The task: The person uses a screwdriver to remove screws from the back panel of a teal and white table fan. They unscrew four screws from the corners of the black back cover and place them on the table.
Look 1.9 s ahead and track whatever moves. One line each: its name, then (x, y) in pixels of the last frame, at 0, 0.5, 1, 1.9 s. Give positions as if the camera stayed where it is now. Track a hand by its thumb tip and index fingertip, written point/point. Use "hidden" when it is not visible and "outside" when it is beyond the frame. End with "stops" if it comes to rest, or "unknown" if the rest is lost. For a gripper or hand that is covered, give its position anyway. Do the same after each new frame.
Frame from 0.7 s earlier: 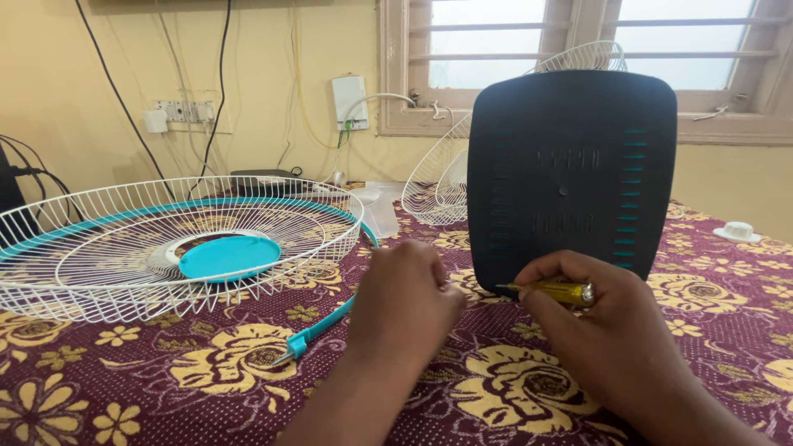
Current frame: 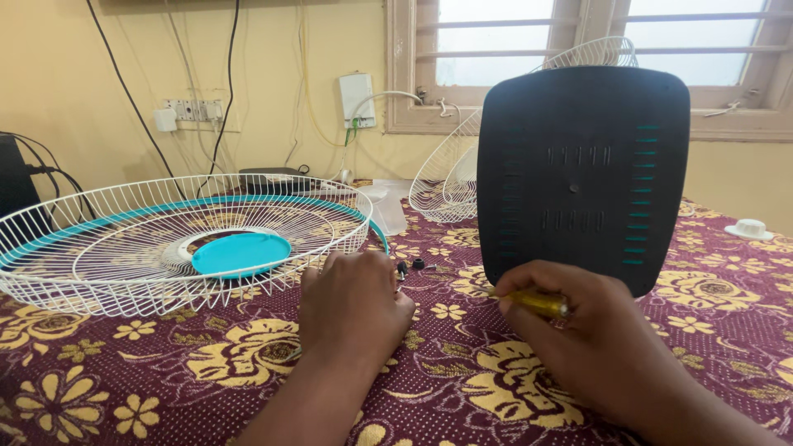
yellow-handled screwdriver: (535, 302) (453, 284) (459, 294) (447, 318)
left hand: (398, 296)/(387, 297) (400, 291)/(387, 288) (396, 291)/(383, 288) (383, 273)/(385, 255)
right hand: (504, 309)/(499, 298) (430, 293)/(418, 274) (432, 302)/(430, 282) (418, 332)/(422, 296)

